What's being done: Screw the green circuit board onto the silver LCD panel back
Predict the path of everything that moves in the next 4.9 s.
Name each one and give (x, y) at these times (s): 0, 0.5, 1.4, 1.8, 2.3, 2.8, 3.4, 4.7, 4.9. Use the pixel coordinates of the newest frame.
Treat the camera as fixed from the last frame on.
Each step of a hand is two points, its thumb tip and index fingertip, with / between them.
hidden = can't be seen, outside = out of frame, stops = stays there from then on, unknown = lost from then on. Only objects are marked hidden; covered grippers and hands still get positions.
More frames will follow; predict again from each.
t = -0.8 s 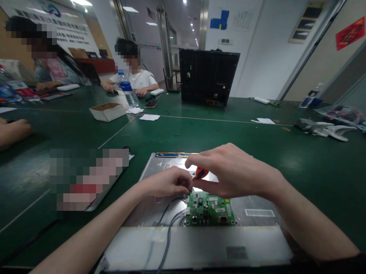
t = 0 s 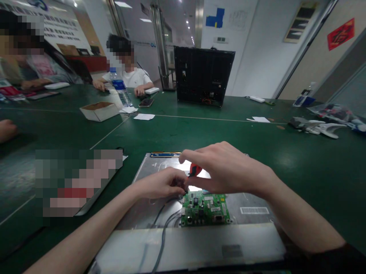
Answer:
right hand: (190, 178)/(185, 170) (194, 175)/(185, 168) (196, 174)/(195, 169) (196, 173)/(195, 168) (195, 175)/(194, 168) (191, 179)/(187, 169) (192, 173)/(191, 168) (191, 176)/(189, 173) (192, 176)/(190, 172)

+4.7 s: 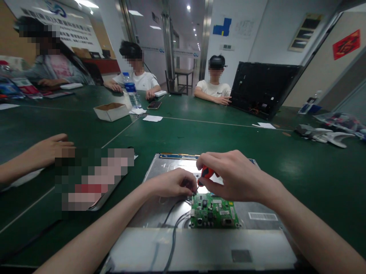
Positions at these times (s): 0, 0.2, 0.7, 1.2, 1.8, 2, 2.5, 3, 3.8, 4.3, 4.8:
orange and black screwdriver: (206, 174) (207, 173) (206, 175) (206, 174) (206, 173) (207, 173) (207, 173) (213, 167) (226, 155) (232, 152) (231, 164)
left hand: (191, 196)/(193, 197) (191, 196)/(194, 196) (191, 196)/(193, 196) (191, 196)/(193, 196) (193, 196)/(194, 195) (193, 196)/(194, 196) (192, 195)/(193, 195) (192, 196)/(194, 195) (188, 175)/(191, 178) (187, 180)/(189, 184) (189, 220)/(192, 229)
right hand: (204, 177)/(201, 174) (205, 177)/(202, 173) (204, 177)/(202, 173) (204, 177)/(201, 172) (204, 176)/(200, 171) (205, 176)/(200, 171) (203, 175)/(201, 170) (209, 171)/(208, 163) (221, 160)/(220, 153) (227, 158)/(226, 151) (224, 172)/(224, 162)

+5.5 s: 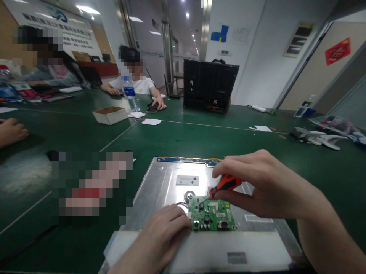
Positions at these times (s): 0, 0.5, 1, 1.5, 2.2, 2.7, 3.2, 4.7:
orange and black screwdriver: (223, 185) (203, 219) (202, 216) (201, 219) (201, 222) (200, 224) (199, 224) (199, 217)
right hand: (218, 193)/(214, 186) (201, 226)/(207, 220) (200, 223)/(205, 218) (199, 226)/(204, 221) (205, 224)/(205, 225) (203, 225)/(203, 227) (201, 227)/(202, 227) (200, 223)/(202, 219)

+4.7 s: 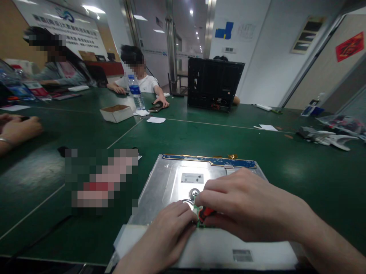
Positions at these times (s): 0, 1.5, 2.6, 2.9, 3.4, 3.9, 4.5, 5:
left hand: (192, 225)/(198, 229) (190, 226)/(197, 229) (191, 227)/(200, 226) (190, 227)/(203, 222) (190, 225)/(201, 224) stops
right hand: (207, 219)/(209, 215) (214, 223)/(212, 220) (214, 219)/(213, 217) (209, 215)/(209, 212) (207, 216)/(211, 212) (202, 227)/(210, 213) (207, 218)/(212, 209) (206, 220)/(210, 211)

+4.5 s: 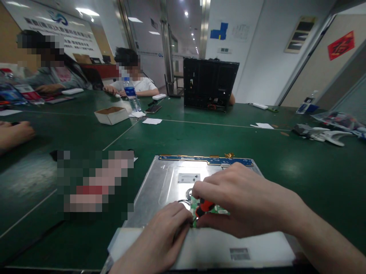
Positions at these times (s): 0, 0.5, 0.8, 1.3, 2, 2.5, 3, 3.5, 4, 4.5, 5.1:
orange and black screwdriver: (204, 208) (202, 209) (201, 214) (202, 217) (201, 213) (201, 215) stops
right hand: (201, 217)/(206, 208) (200, 220)/(204, 211) (203, 220)/(202, 216) (207, 222)/(202, 218) (203, 220)/(202, 216) (203, 222)/(202, 216) (202, 223)/(203, 217) (203, 223)/(204, 219) (204, 220)/(205, 217) (203, 221)/(206, 218) (204, 225)/(206, 219)

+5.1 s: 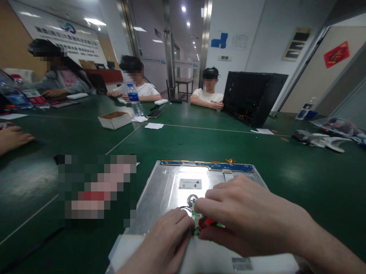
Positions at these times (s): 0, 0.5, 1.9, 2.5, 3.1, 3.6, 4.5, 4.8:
right hand: (207, 232)/(209, 226) (207, 236)/(208, 228) (210, 231)/(210, 224) (206, 232)/(208, 220) (216, 232)/(206, 226) (215, 230)/(205, 227) (203, 239)/(209, 224) (218, 231)/(210, 226)

